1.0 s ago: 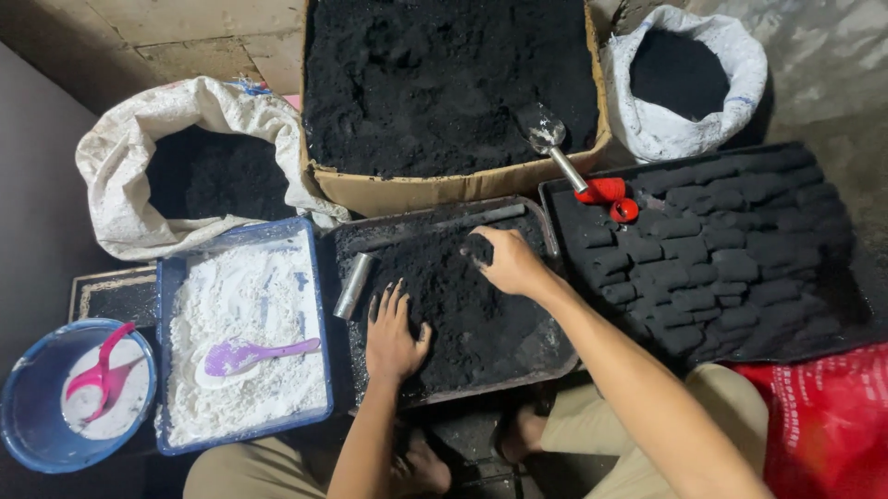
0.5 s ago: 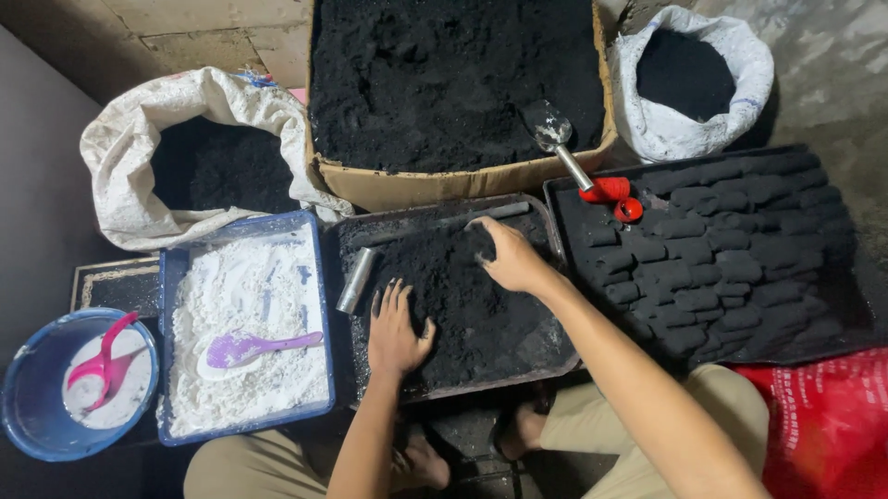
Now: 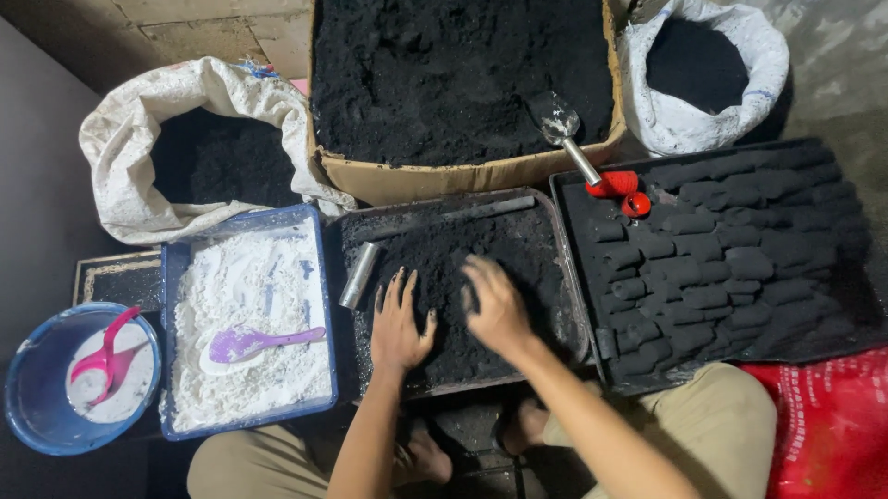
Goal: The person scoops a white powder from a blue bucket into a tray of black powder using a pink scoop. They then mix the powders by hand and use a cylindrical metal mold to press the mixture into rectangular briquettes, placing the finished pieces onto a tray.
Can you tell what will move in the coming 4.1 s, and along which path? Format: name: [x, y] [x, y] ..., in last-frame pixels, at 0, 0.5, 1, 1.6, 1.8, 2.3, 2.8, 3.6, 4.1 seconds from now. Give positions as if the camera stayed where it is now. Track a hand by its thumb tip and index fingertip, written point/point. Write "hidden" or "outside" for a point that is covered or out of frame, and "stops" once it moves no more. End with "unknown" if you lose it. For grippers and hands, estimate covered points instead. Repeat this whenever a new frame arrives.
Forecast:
right hand: [460, 294]/[459, 270] [452, 318]/[450, 288] [442, 314]/[445, 271] [459, 321]/[451, 303] [467, 340]/[474, 290] [449, 322]/[487, 260] [449, 284]/[475, 228] [464, 278]/[472, 237] [465, 284]/[477, 245]

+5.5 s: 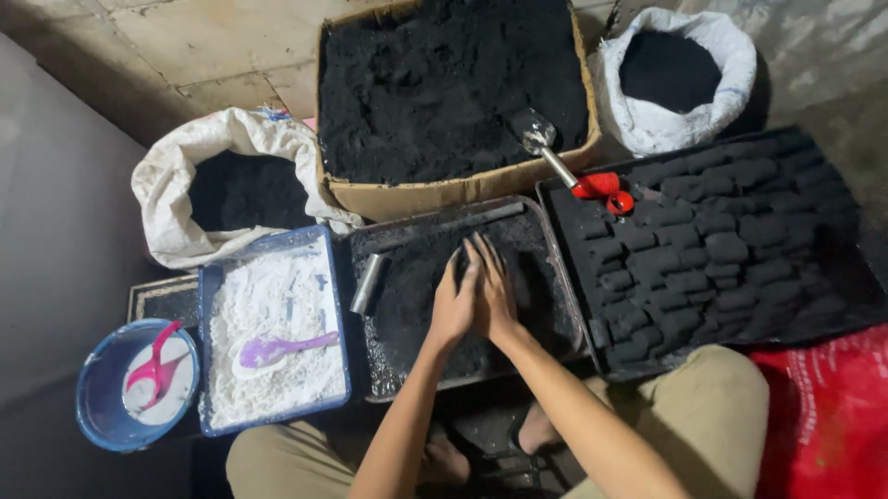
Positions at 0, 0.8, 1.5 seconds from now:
left hand: [471, 263]/[455, 246] [477, 276]/[471, 269] [176, 397]/[180, 390]
right hand: [467, 272]/[470, 241] [476, 280]/[497, 242] [487, 294]/[483, 278]

